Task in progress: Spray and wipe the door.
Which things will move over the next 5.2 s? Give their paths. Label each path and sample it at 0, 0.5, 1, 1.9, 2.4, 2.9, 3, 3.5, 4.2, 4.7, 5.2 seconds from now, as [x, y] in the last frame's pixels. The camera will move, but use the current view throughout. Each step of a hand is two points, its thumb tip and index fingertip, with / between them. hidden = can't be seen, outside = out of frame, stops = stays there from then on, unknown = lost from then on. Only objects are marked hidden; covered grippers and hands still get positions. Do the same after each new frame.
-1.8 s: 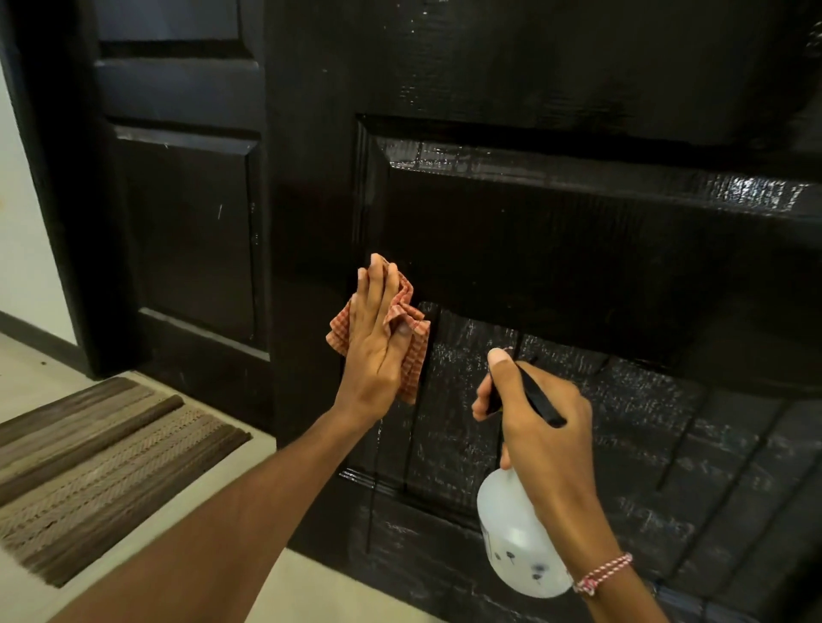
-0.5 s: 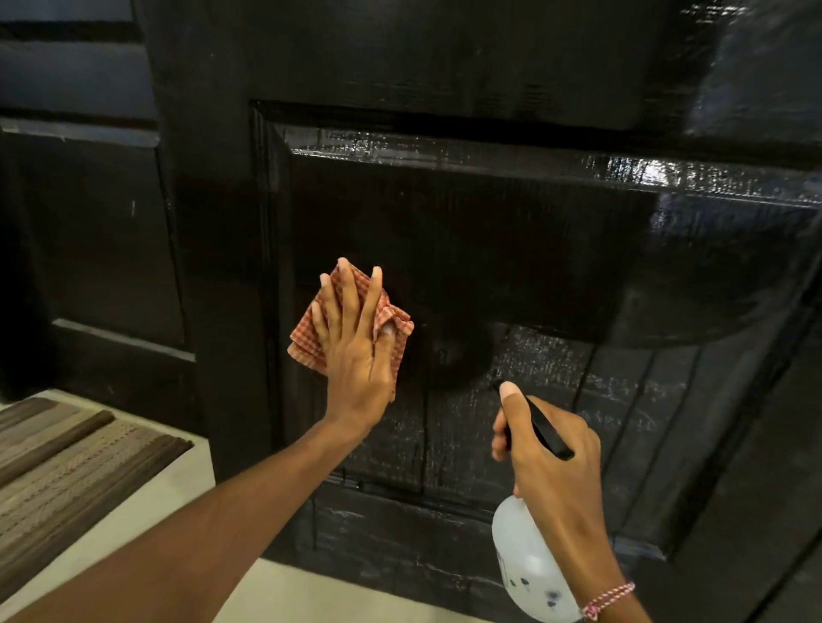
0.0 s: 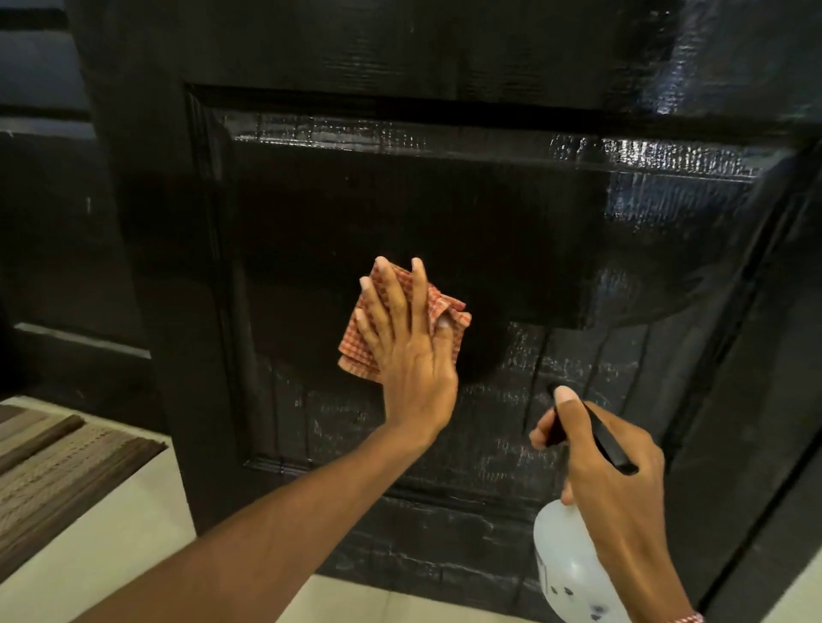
red checkered rag: [403, 324] [515, 341] [567, 354] [546, 373] hidden hidden hidden [256, 390] [252, 432] [285, 435] [319, 424]
white spray bottle with black trigger: [574, 546] [683, 580] [722, 612] outside hidden hidden hidden [381, 559] [362, 591] [441, 606] [488, 619]
left hand: [443, 313]/[412, 265] [556, 337]/[529, 283] [617, 363]/[602, 302] [580, 405]/[601, 345] unknown
right hand: [568, 393]/[545, 444] [678, 417]/[647, 462] [729, 456]/[688, 489] [679, 501]/[645, 522] unknown

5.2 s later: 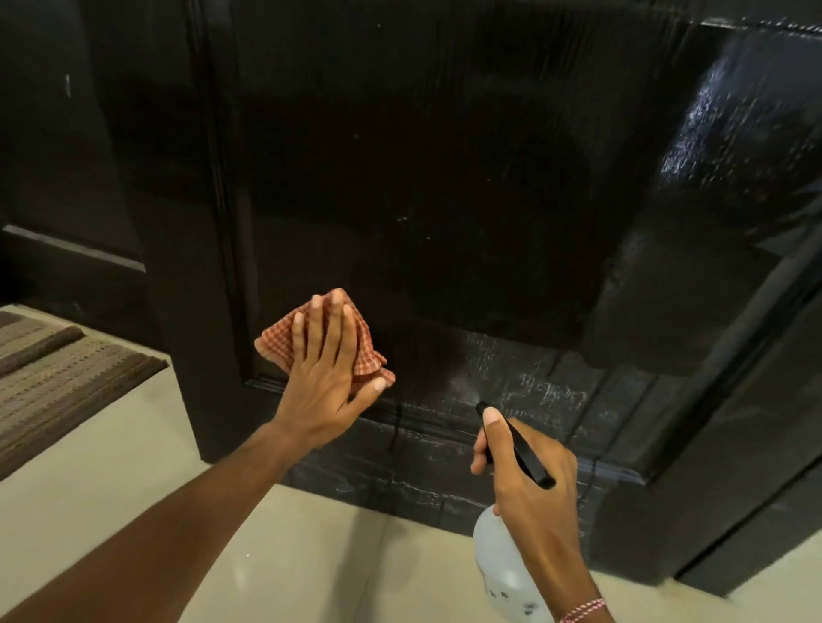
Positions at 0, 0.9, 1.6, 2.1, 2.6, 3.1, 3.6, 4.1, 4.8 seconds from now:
red checkered rag: [326, 344] [468, 378] [489, 381] [497, 382] [505, 383] [514, 384] [321, 344] [264, 286] [281, 368]
white spray bottle with black trigger: [505, 552] [589, 587] [655, 602] [674, 616] outside outside [592, 599] [454, 484] [453, 528]
left hand: [381, 372]/[341, 304] [526, 422]/[516, 349] [546, 426]/[533, 352] unknown
right hand: [494, 413]/[476, 461] [594, 443]/[571, 488] [655, 473]/[628, 509] unknown

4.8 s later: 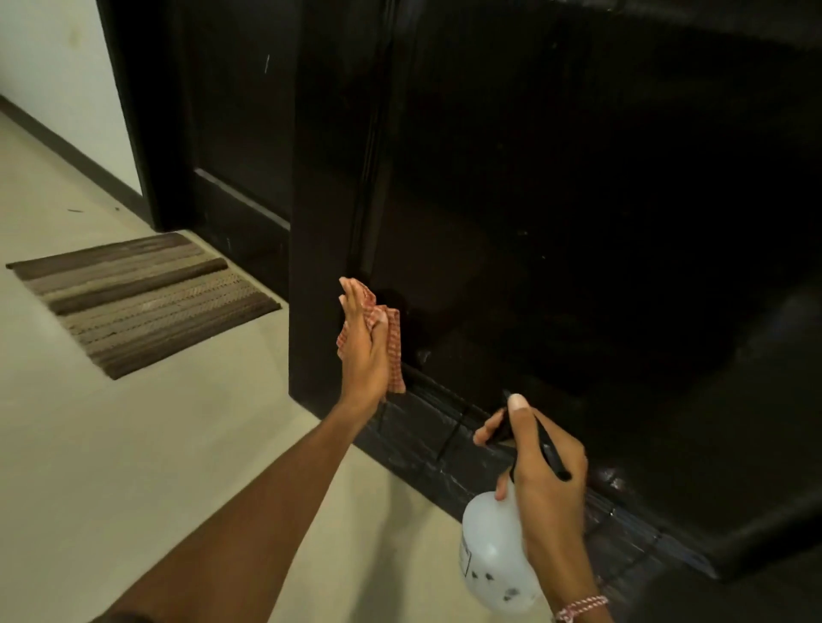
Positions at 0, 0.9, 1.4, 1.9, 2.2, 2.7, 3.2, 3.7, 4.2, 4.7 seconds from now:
red checkered rag: [375, 340] [361, 366] [398, 395] [456, 432] [492, 457] [512, 476] [381, 409] [318, 420] [306, 440] [295, 447]
white spray bottle with black trigger: [496, 537] [457, 563] outside outside outside outside outside outside outside [410, 597]
left hand: [381, 311]/[349, 275] [372, 350]/[352, 307] [411, 373]/[376, 342] [465, 400]/[422, 377] [505, 428]/[460, 398] [512, 448]/[465, 414] [353, 377]/[334, 368] [291, 386]/[290, 375] [271, 412]/[296, 406] [261, 420]/[282, 415]
right hand: [515, 407]/[484, 440] [466, 442]/[444, 472] [567, 499]/[540, 530] [638, 563]/[604, 594] [683, 605]/outside outside [559, 602]/outside [426, 523]/[414, 555] [412, 509]/[408, 532] [384, 481]/[380, 500]

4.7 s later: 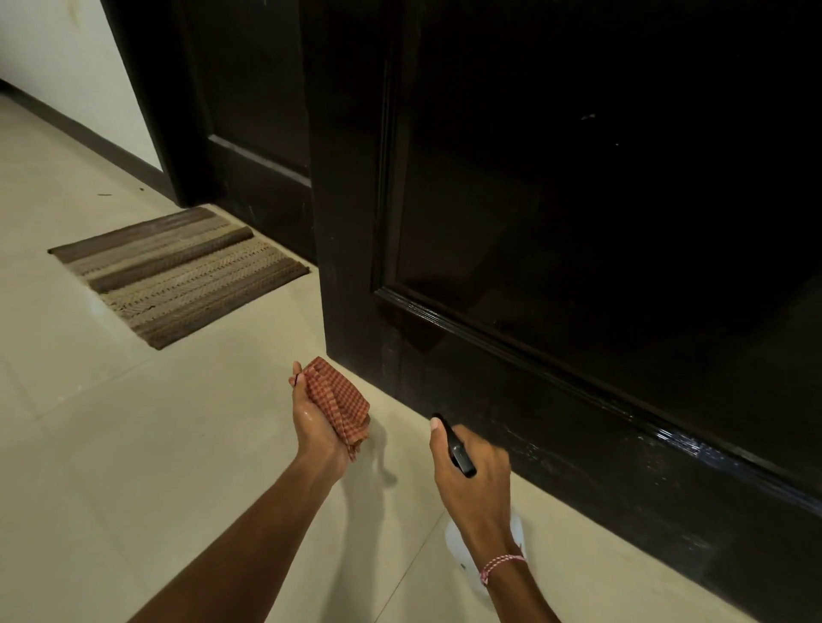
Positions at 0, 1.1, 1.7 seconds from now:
red checkered rag: [338, 402] [414, 339] [450, 390]
white spray bottle with black trigger: [473, 542] [500, 534] [550, 569]
left hand: [300, 376]/[322, 371] [369, 300]/[392, 321] [404, 354]/[392, 375]
right hand: [434, 428]/[431, 448] [501, 445]/[481, 462] [559, 464]/[536, 486]

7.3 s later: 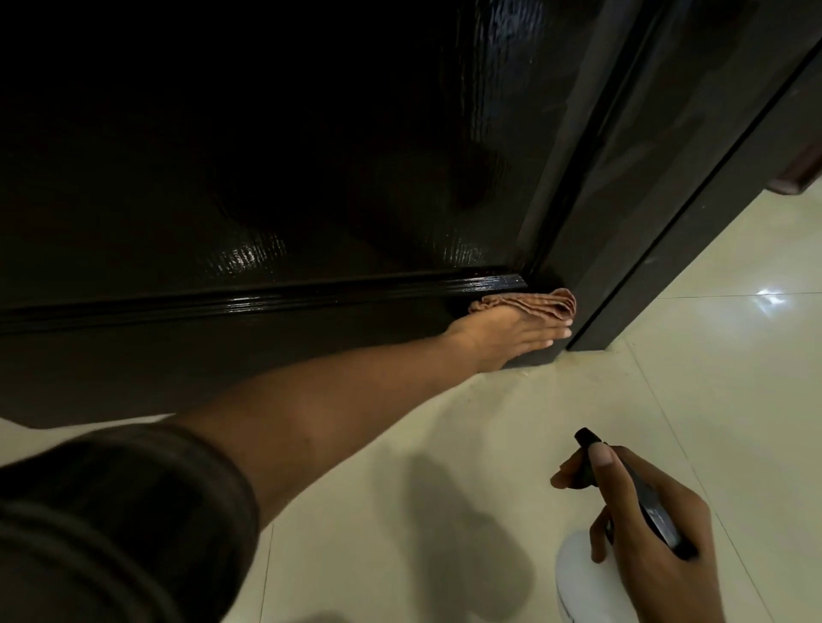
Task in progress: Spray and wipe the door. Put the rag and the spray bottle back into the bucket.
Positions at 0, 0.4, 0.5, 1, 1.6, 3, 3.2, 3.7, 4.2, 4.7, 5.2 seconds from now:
red checkered rag: [527, 306] hidden hidden hidden outside hidden hidden hidden hidden hidden hidden
white spray bottle with black trigger: [595, 572] hidden hidden hidden [24, 509] hidden hidden hidden hidden hidden hidden

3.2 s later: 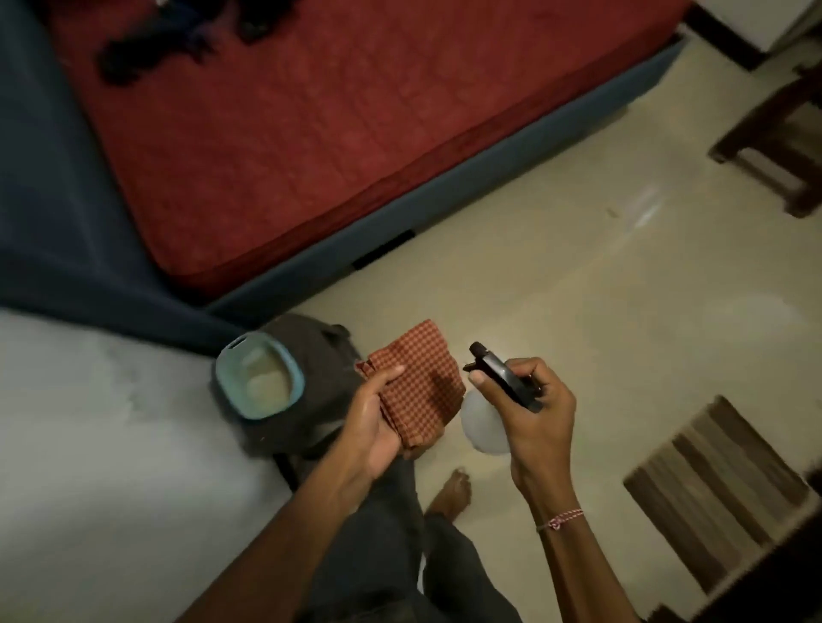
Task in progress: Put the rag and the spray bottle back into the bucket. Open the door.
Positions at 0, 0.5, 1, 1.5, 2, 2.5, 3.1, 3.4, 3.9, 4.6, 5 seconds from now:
red checkered rag: [415, 383] [240, 444] [251, 388] [261, 388] stops
white spray bottle with black trigger: [489, 411] [284, 388] [251, 349] [249, 362] stops
left hand: [398, 379]/[406, 368] [216, 440]/[232, 434] [248, 389]/[251, 392] [260, 380]/[273, 388] [246, 399]/[250, 400] [358, 335]/[362, 323] outside outside outside outside [514, 525]/[498, 519]
right hand: [462, 384]/[484, 380] [250, 380]/[266, 360] [225, 334]/[232, 318] [227, 353]/[228, 341] [226, 349]/[230, 333] [441, 317]/[452, 304] outside outside outside outside [422, 446]/[419, 446]

